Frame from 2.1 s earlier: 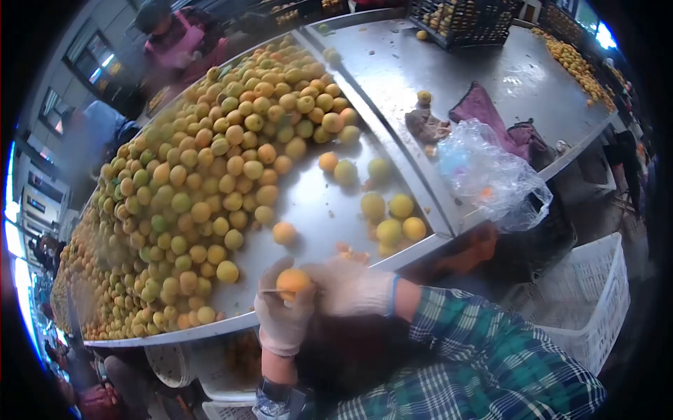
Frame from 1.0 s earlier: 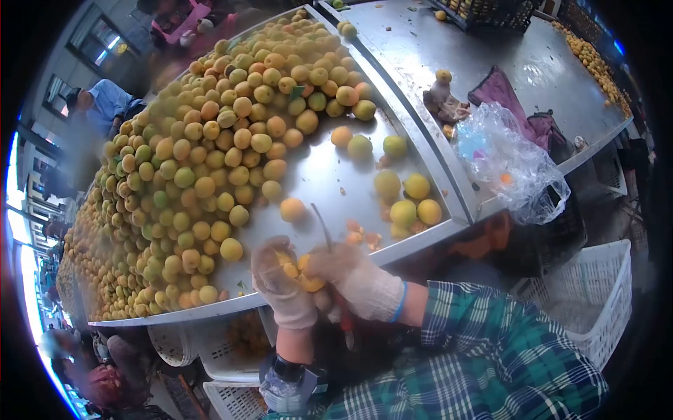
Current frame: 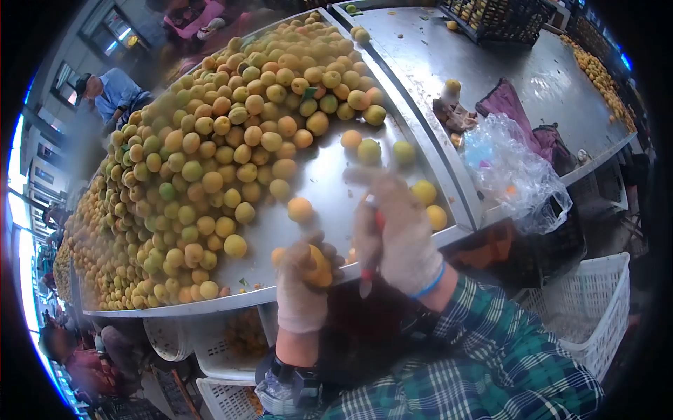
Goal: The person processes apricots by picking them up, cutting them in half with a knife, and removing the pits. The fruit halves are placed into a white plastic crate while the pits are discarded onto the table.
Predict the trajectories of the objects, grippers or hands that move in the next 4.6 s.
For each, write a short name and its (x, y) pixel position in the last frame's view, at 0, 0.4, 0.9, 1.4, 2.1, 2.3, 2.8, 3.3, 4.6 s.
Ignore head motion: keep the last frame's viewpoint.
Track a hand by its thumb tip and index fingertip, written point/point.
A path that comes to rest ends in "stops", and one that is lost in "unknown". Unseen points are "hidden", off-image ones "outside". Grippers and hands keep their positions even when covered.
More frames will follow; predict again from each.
red-handled curved knife with scoop end: (376, 218) (440, 188) (442, 187) (420, 175) (406, 202) (397, 200) (343, 258) (352, 242) (362, 235)
orange apricot: (317, 267) (356, 280) (367, 281) (381, 290) (365, 279) (355, 279) (316, 269) hidden hidden
left hand: (294, 246)/(319, 237) (324, 252)/(369, 262) (371, 275)/(357, 253) (390, 270)/(380, 265) (329, 240)/(376, 265) (315, 242)/(365, 262) (279, 240)/(328, 239) (318, 249)/(343, 240) (213, 398)/(217, 394)
right hand: (380, 181)/(353, 188) (430, 164)/(405, 173) (414, 185)/(402, 182) (394, 195)/(388, 196) (411, 168)/(407, 188) (406, 167)/(399, 184) (330, 272)/(317, 254) (329, 246)/(332, 231) (347, 224)/(343, 211)

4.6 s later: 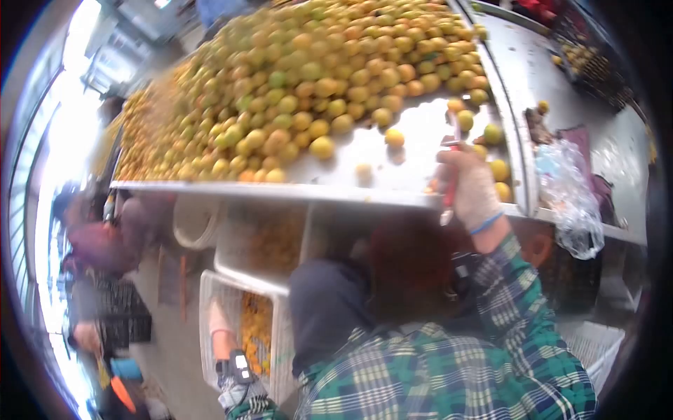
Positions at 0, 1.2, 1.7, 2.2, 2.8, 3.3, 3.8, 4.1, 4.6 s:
red-handled curved knife with scoop end: (453, 168) (441, 154) (421, 153) (419, 166) (410, 174) (402, 173) (403, 166) (400, 170) (404, 166)
small orange apricot: (364, 172) (416, 154) (399, 156) (404, 162) (385, 160) (381, 149) (389, 139) (382, 141) (391, 149)
left hand: (219, 288)/(224, 287) (418, 135)/(417, 134) (399, 137)/(406, 150) (404, 149)/(406, 153) (367, 129)/(394, 151) (358, 128)/(390, 145) (401, 134)/(392, 127) (378, 131)/(390, 137) (376, 133)/(396, 143)
right hand: (447, 151)/(444, 144) (437, 168)/(446, 129) (415, 172)/(429, 131) (418, 183)/(431, 143) (406, 184)/(396, 171) (397, 185)/(416, 152) (399, 172)/(417, 144) stops

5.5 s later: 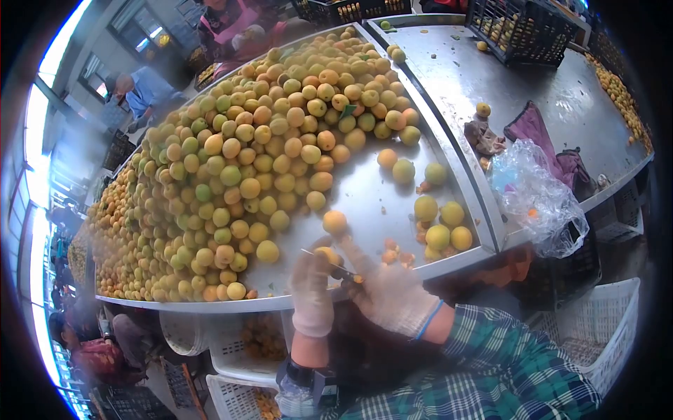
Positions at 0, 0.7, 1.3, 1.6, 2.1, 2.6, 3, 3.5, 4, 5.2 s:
red-handled curved knife with scoop end: (348, 273) (360, 280) (372, 262) (381, 250) (375, 251) (367, 258) (389, 242) (388, 246) (388, 240) (375, 248)
small orange apricot: (326, 259) (358, 275) (356, 269) (357, 262) (358, 261) (349, 260) (357, 269) (355, 264) (356, 260) hidden
left hand: (315, 257)/(330, 244) (380, 278)/(360, 263) (349, 267)/(356, 254) (346, 260)/(359, 256) (348, 253)/(361, 245) (348, 258)/(354, 253) (343, 267)/(348, 244) (371, 262)/(364, 258) (346, 264)/(345, 253) (264, 417)/outside
right hand: (353, 288)/(354, 240) (358, 294)/(354, 278) (357, 282)/(358, 263) (362, 265)/(362, 253) (348, 278)/(340, 246) (341, 273)/(337, 257) (360, 249)/(356, 242) (357, 245)/(355, 247) (363, 241)/(367, 239) (369, 253)/(366, 238)

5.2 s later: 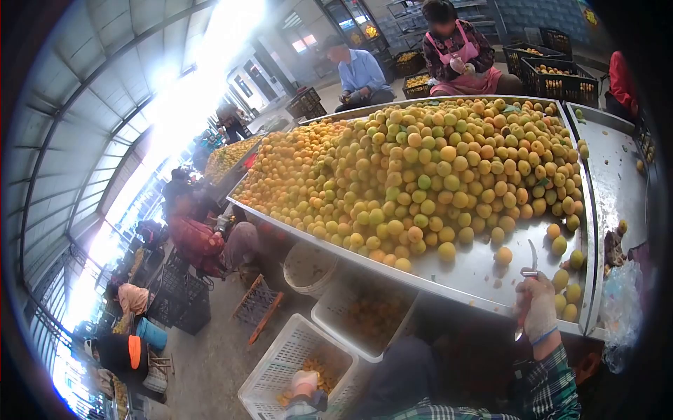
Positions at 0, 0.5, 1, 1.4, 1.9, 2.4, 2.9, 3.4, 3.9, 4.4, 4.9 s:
red-handled curved knife with scoop end: (529, 281) (532, 279) (582, 272) (608, 276) (616, 272) (600, 263) (540, 283) (513, 275) (511, 292) stops
yellow-orange apricot: (553, 232) (553, 232) (553, 232) (553, 232) (553, 232) (547, 237) (519, 276) (502, 275) (498, 281) (495, 286) (497, 290)
left hand: (314, 373)/(309, 376) (321, 371)/(316, 373) (331, 310)/(333, 308) (492, 256)/(492, 241) (552, 243)/(560, 220) (548, 240)/(549, 227) (519, 262)/(526, 267) (495, 259)/(506, 268) (502, 290)/(503, 281) (495, 279)/(495, 280) (499, 279)/(503, 282)
right hand: (525, 282)/(527, 272) (533, 275)/(528, 269) (584, 261)/(580, 261) (616, 264)/(610, 259) (621, 265)/(617, 260) (606, 255)/(597, 250) (535, 294)/(548, 266) (506, 289)/(521, 260) (499, 300)/(508, 275) (496, 304)/(503, 281) (494, 305)/(495, 296)

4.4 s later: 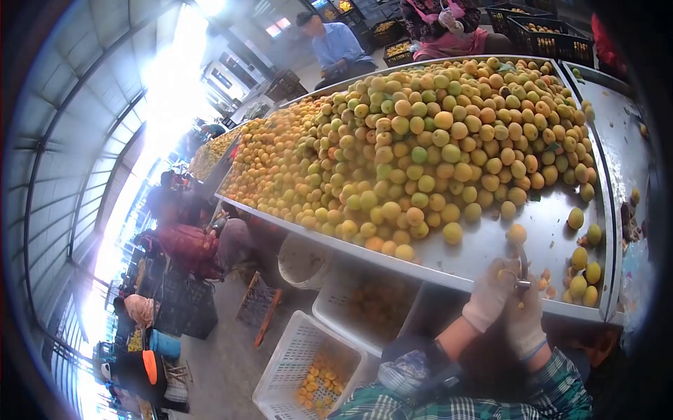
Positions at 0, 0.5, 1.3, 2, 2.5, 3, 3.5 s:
red-handled curved knife with scoop end: (523, 283) (527, 283) (532, 274) (540, 276) (539, 276) (539, 279) (533, 281)
yellow-orange apricot: (512, 275) (515, 279) (508, 264) (507, 251) (510, 248) (523, 251) (525, 258)
left hand: (513, 268)/(513, 268) (518, 268)/(521, 269) (501, 248)/(515, 255) (503, 246)/(510, 234) (506, 249)/(517, 237) (523, 249)/(526, 234) (526, 255)/(531, 242)
right hand: (514, 295)/(521, 268) (514, 299)/(513, 287) (536, 274)/(526, 286) (536, 278)/(534, 272) (535, 281)/(539, 270) (534, 285)/(539, 270) (527, 287)/(536, 276)

